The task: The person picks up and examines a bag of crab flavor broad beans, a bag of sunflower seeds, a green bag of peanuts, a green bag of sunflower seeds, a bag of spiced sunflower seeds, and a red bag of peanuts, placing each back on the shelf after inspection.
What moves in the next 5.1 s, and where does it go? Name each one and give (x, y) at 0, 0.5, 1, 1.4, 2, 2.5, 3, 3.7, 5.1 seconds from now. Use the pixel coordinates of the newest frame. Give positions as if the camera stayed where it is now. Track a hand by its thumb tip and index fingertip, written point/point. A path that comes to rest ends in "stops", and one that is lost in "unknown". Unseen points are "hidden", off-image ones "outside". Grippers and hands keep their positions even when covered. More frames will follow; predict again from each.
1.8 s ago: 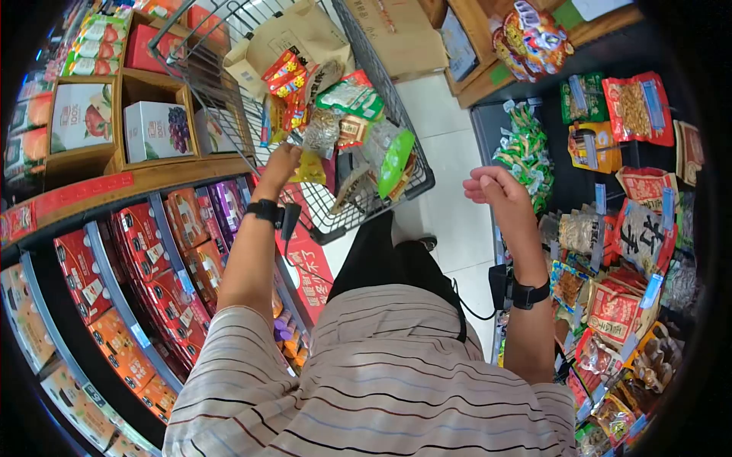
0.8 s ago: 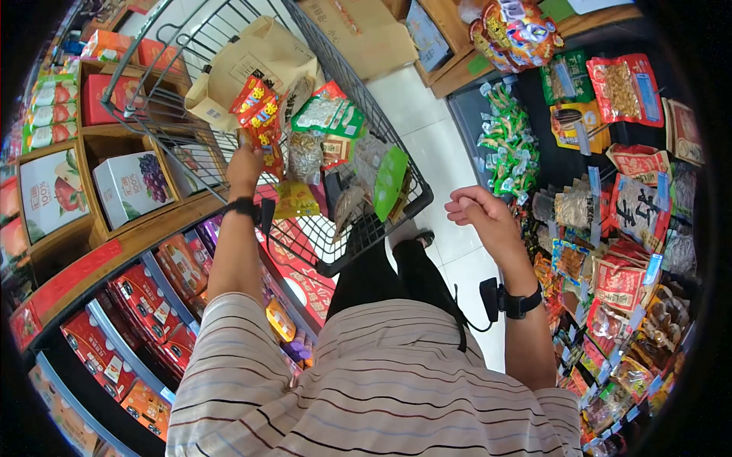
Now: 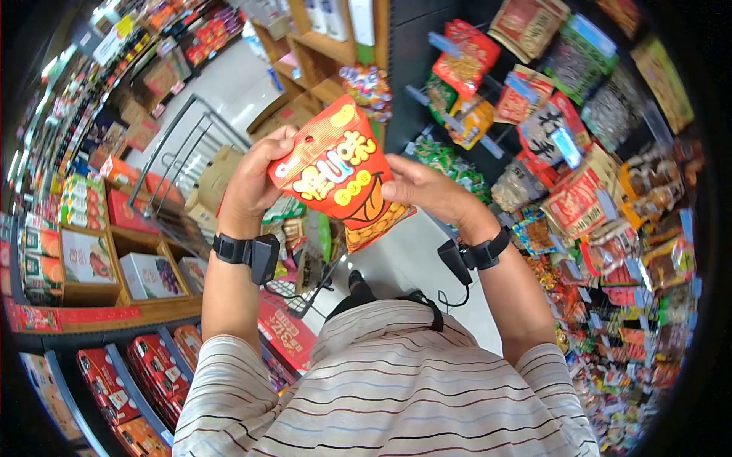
red snack bag with cartoon tongue: (341, 174) (551, 167) (625, 84) hidden hidden hidden hidden hidden hidden
left hand: (286, 139)/(295, 142) (523, 92)/(542, 105) (629, 42)/(622, 36) unknown
right hand: (381, 186)/(365, 164) (556, 219)/(544, 179) (638, 124)/(624, 100) unknown

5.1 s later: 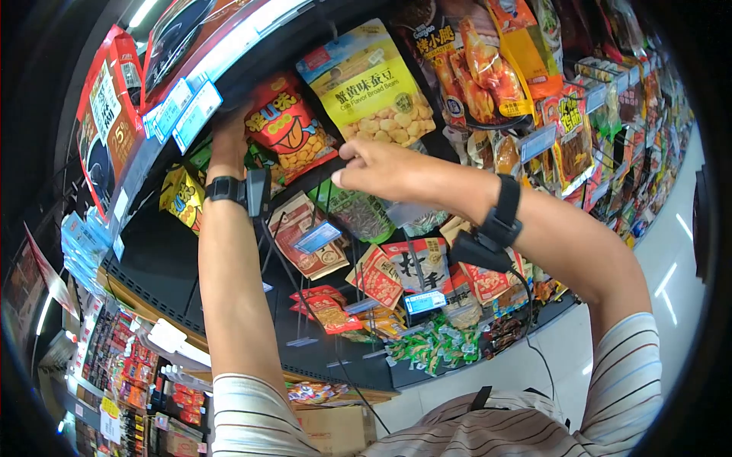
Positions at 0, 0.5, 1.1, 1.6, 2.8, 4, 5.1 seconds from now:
yellow snack bag with cartoon tongue: hidden hidden outside outside outside outside (334, 442)
left hand: (252, 98)/(244, 92) (255, 154)/(238, 146) outside outside outside outside outside/(319, 445)
right hand: (336, 180)/(345, 155) (383, 286)/(367, 266) (397, 427)/(403, 432) outside outside outside (370, 454)/(369, 442)

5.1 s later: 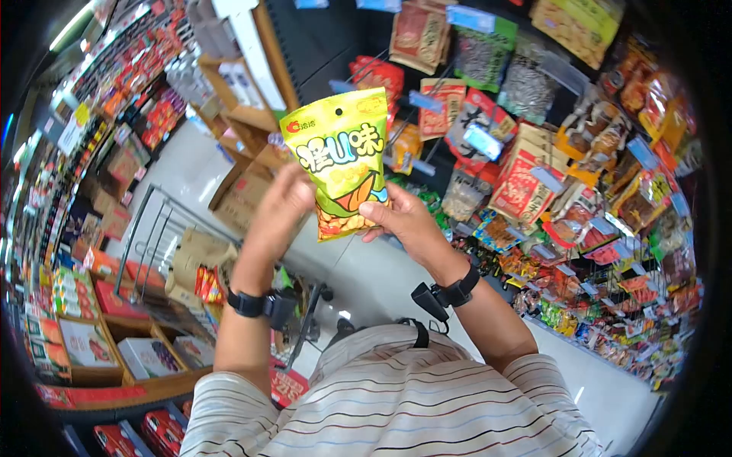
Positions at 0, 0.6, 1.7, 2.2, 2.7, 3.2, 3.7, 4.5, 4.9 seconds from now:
yellow snack bag with cartoon tongue: (341, 163) (475, 116) outside outside outside outside outside hidden hidden
left hand: (308, 184)/(311, 164) (472, 146)/(457, 122) outside outside outside outside outside (214, 206)/(218, 215) (250, 326)/(251, 329)
right hand: (364, 204)/(360, 197) (494, 172)/(476, 158) outside outside outside outside outside (367, 179)/(362, 189) (332, 246)/(328, 248)

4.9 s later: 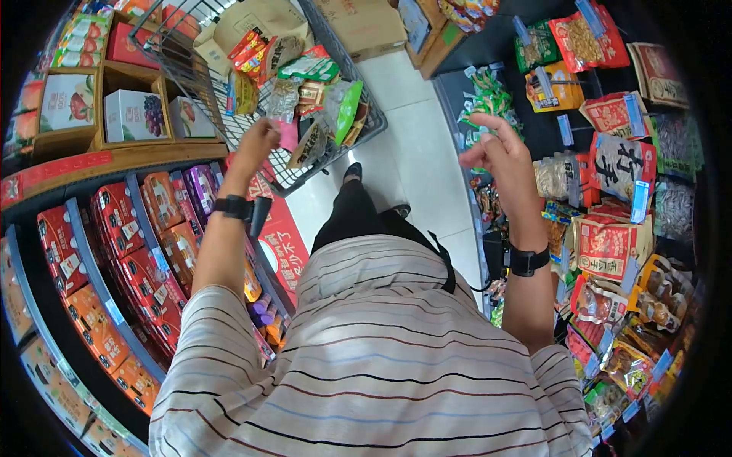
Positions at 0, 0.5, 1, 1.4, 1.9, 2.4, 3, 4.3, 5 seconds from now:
green bag of sunflower seeds: (342, 110) (342, 110) (342, 98) (343, 98) (321, 84) (279, 44) (350, 64) (540, 179) (635, 239)
left hand: (280, 129)/(277, 132) (343, 124)/(330, 120) (352, 123)/(340, 119) (351, 122)/(343, 121) (318, 85)/(314, 84) (237, 34)/(248, 40) outside (536, 192)/(534, 169) (646, 233)/(639, 212)
right hand: (484, 133)/(471, 125) (411, 116)/(403, 113) (402, 115)/(394, 116) (400, 120)/(392, 119) (393, 120)/(387, 121) (370, 77)/(379, 62) (441, 65)/(415, 65) (577, 221)/(559, 205) (648, 288)/(652, 260)

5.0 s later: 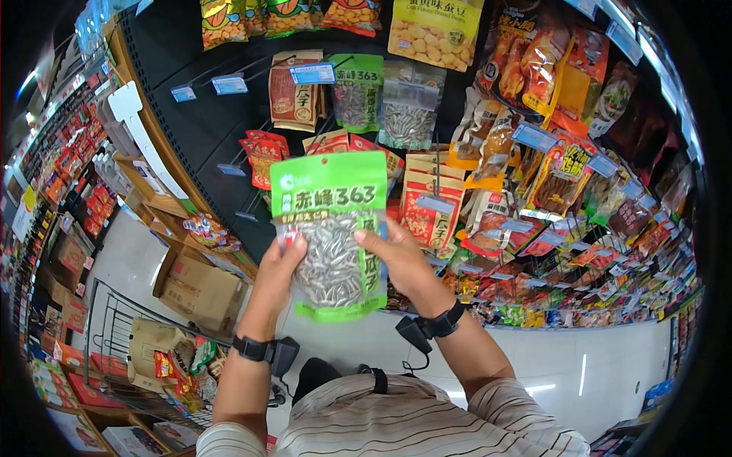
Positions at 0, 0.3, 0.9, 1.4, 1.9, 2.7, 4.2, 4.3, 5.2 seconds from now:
green bag of sunflower seeds: (333, 235) (337, 195) (335, 153) (341, 149) (334, 141) (332, 135) (324, 132) (326, 131) (342, 113)
left hand: (302, 239)/(308, 230) (307, 188)/(315, 184) (304, 115)/(314, 114) (314, 97)/(319, 97) (302, 94)/(304, 89) (307, 83)/(309, 83) (309, 81)/(311, 83) (312, 81)/(312, 84) (316, 105)/(319, 101)
right hand: (359, 233)/(355, 214) (368, 181)/(360, 175) (368, 131)/(355, 131) (375, 131)/(361, 136) (368, 127)/(357, 131) (369, 115)/(356, 122) (362, 121)/(350, 125) (364, 118)/(351, 123) (369, 91)/(361, 94)

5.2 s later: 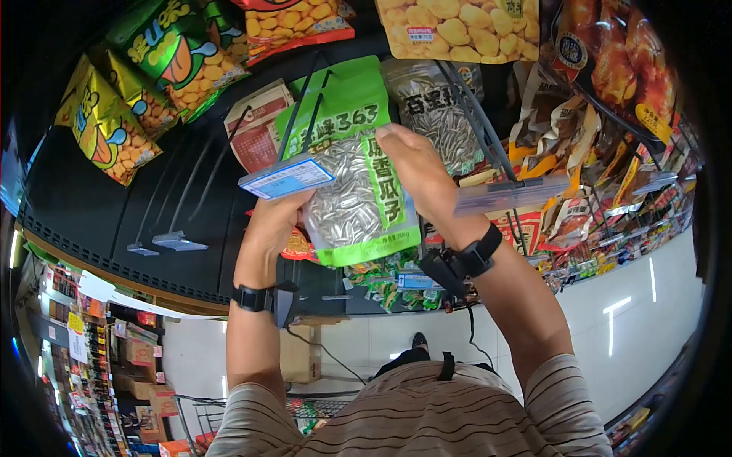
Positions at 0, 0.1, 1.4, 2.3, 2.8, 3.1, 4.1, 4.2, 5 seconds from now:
green bag of sunflower seeds: (349, 166) (353, 159) (359, 137) stops
tan and red paper bag of sunflower seeds: hidden hidden hidden (330, 445) (326, 435) (328, 433) (305, 447) (302, 449) outside
left hand: (307, 187)/(308, 172) (312, 175)/(312, 168) (331, 397)/(331, 385) outside (340, 428)/(342, 430) (344, 426)/(343, 426) (319, 446)/(317, 443) (316, 449)/(316, 447) outside
right hand: (378, 133)/(366, 137) (381, 127)/(372, 129) (372, 335)/(359, 311) (326, 441)/(330, 441) (322, 442)/(326, 442) (323, 442)/(327, 441) (317, 450)/(322, 449) (317, 450)/(321, 449) outside

